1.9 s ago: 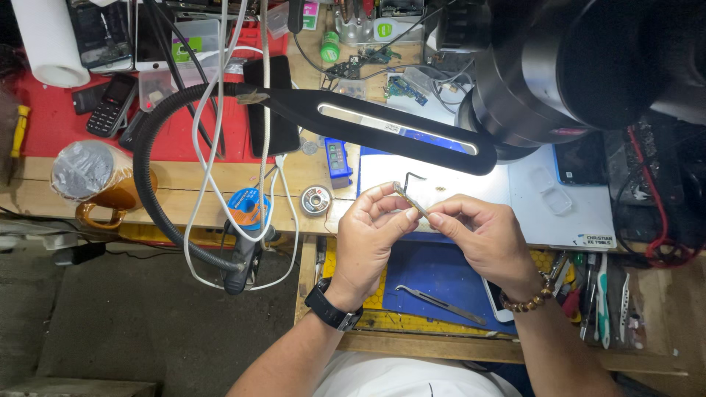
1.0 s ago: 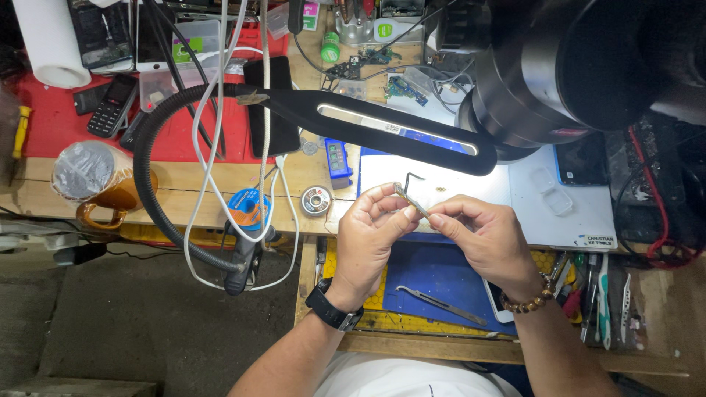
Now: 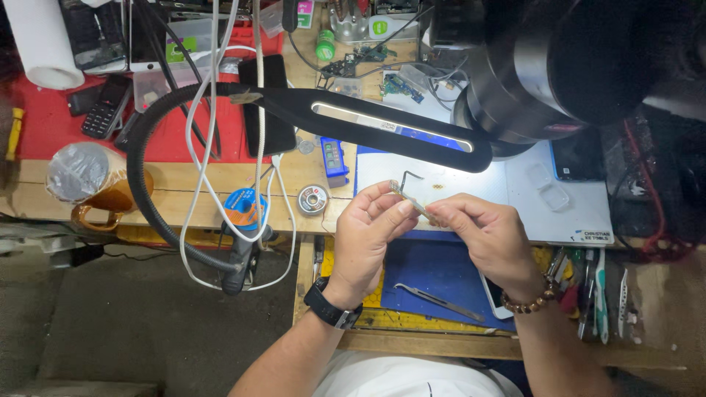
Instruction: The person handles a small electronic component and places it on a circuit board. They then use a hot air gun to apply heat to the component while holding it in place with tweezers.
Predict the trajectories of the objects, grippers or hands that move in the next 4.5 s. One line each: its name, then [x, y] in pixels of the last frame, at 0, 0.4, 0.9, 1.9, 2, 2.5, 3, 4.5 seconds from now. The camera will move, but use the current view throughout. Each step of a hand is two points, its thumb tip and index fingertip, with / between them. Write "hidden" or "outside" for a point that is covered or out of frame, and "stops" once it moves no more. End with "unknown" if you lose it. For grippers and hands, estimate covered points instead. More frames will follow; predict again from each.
left hand: [402, 207]/[397, 184] [397, 202]/[405, 189] [393, 202]/[415, 195] [406, 224]/[407, 206] [412, 228]/[406, 206] [411, 221]/[408, 206] stops
right hand: [442, 212]/[429, 211] [447, 233]/[440, 218] [431, 241]/[434, 227] [421, 223]/[426, 215] [419, 222]/[425, 214] [419, 224]/[425, 216] [430, 225]/[430, 209] [423, 219]/[418, 203]

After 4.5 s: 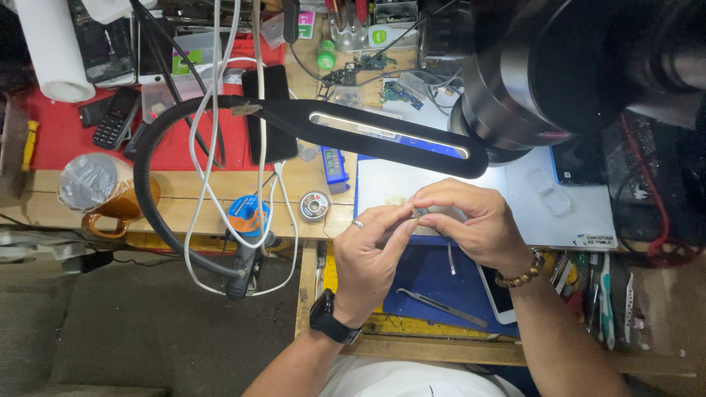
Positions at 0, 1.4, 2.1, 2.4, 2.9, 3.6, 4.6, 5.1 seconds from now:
left hand: [411, 224]/[410, 206] [411, 226]/[409, 207] [407, 219]/[406, 202] [407, 214]/[408, 197] [406, 200]/[407, 186] [405, 195]/[406, 183] stops
right hand: [423, 221]/[417, 205] [422, 221]/[414, 207] [423, 214]/[413, 198] [420, 209]/[409, 194] [419, 196]/[409, 182] [418, 196]/[411, 181] [419, 194]/[413, 183] [429, 201]/[422, 191]

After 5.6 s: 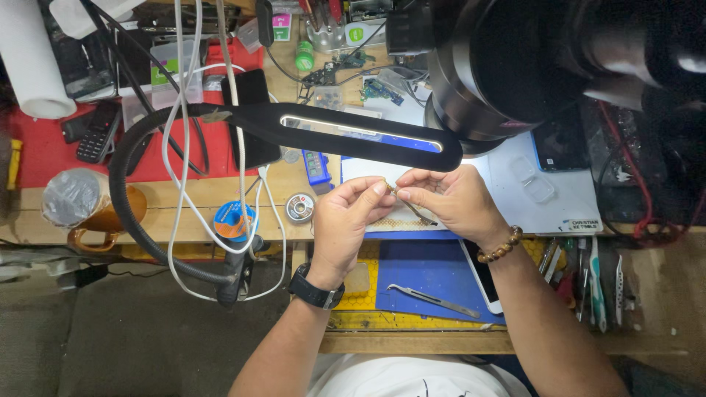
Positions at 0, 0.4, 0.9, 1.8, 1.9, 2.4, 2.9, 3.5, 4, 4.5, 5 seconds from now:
phone circuit board with thin cable: [397, 194] [393, 193] [395, 190] [396, 196] [396, 197] [408, 214] [411, 210] [419, 215] [416, 217] [394, 214] [394, 214]
curved metal tweezers: [434, 301] [434, 301] [434, 301] [434, 301] [434, 301] [434, 301] [434, 301] [434, 301] [434, 301] [434, 301] [403, 298]
left hand: [378, 186]/[385, 181] [377, 188]/[383, 181] [379, 188]/[386, 179] [388, 201]/[391, 193] [388, 199]/[390, 194] [400, 212]/[389, 193] [413, 211]/[405, 196] [398, 217]/[396, 219] [401, 219]/[401, 216] [376, 255]/[375, 248] [350, 291]/[350, 259]
right hand: [403, 195]/[397, 185] [402, 198]/[395, 187] [404, 201]/[395, 188] [394, 209]/[398, 189] [391, 212]/[397, 191] [406, 215]/[407, 199] [410, 218]/[415, 204] [456, 209]/[459, 201] [437, 332]/[439, 325] [441, 385]/[436, 369] [394, 297]/[390, 287]

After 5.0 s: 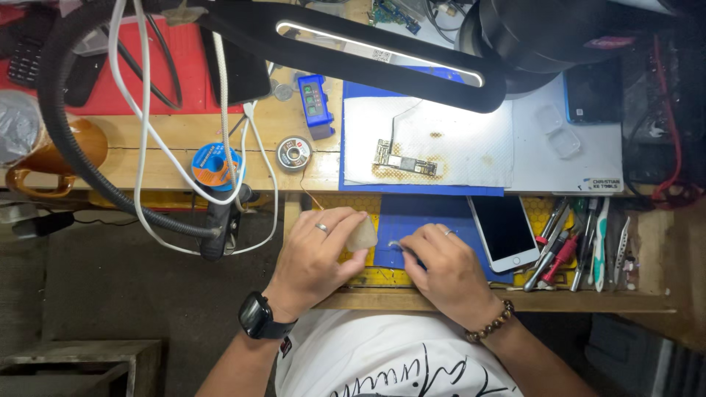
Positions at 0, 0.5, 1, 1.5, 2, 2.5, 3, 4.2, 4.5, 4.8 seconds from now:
curved metal tweezers: [414, 255] [441, 254] hidden hidden hidden [440, 235] [432, 230] [438, 226] [479, 192] [485, 190]
small translucent flux container: [362, 234] [397, 241] [411, 238] [412, 249] [415, 241] [399, 231] [394, 229] [384, 224] [377, 224] [376, 228]
left hand: [359, 249]/[360, 215] [396, 262]/[386, 211] [406, 261]/[397, 203] [405, 267]/[405, 207] [403, 263]/[408, 205] [405, 252]/[388, 210] [398, 248]/[377, 216] [388, 243]/[368, 205] [378, 246]/[380, 224] [380, 246]/[377, 228]
right hand: [405, 255]/[402, 245] [405, 263]/[406, 221] [421, 262]/[415, 220] [432, 265]/[408, 230] [418, 263]/[422, 215] [439, 250]/[428, 212] [440, 253]/[438, 222] [448, 245]/[446, 220] [480, 204]/[479, 183] [488, 201]/[485, 181]

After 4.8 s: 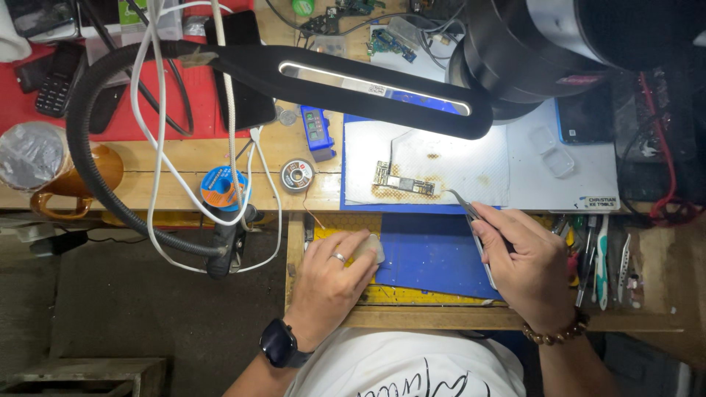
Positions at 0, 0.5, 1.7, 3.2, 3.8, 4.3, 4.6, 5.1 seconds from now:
phone circuit board with thin cable: [404, 183] [404, 183] [412, 195] [419, 196] [411, 192] [411, 190] [412, 188] [426, 183]
curved metal tweezers: [473, 214] [470, 210] [467, 214] [462, 216] [465, 222] [461, 222] [460, 221] [463, 210]
left hand: [375, 268]/[371, 250] [385, 255]/[392, 239] [419, 202]/[427, 171] [415, 200]/[425, 176] [416, 200]/[421, 168] [418, 199]/[421, 167] [418, 199]/[422, 168] [421, 194]/[423, 178]
right hand: [477, 224]/[473, 205] [473, 220]/[473, 206] [470, 222]/[472, 209] [467, 226]/[471, 214] [467, 233]/[470, 221] [462, 233]/[466, 222] [462, 230]/[466, 220] [471, 218]/[474, 209]

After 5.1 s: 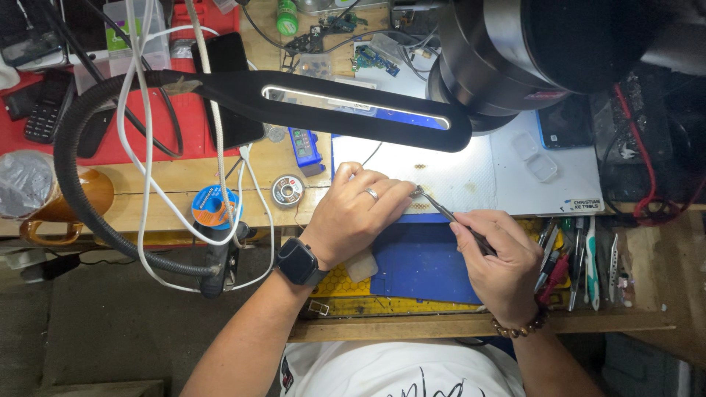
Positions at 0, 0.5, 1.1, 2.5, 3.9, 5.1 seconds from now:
phone circuit board with thin cable: [415, 191] [409, 188] [409, 188] [408, 187] [390, 197] [402, 195]
left hand: [408, 202]/[409, 187] [400, 201]/[403, 197] [403, 200]/[402, 196] [405, 200]/[398, 194] [375, 216]/[371, 205] [399, 209]/[393, 198]

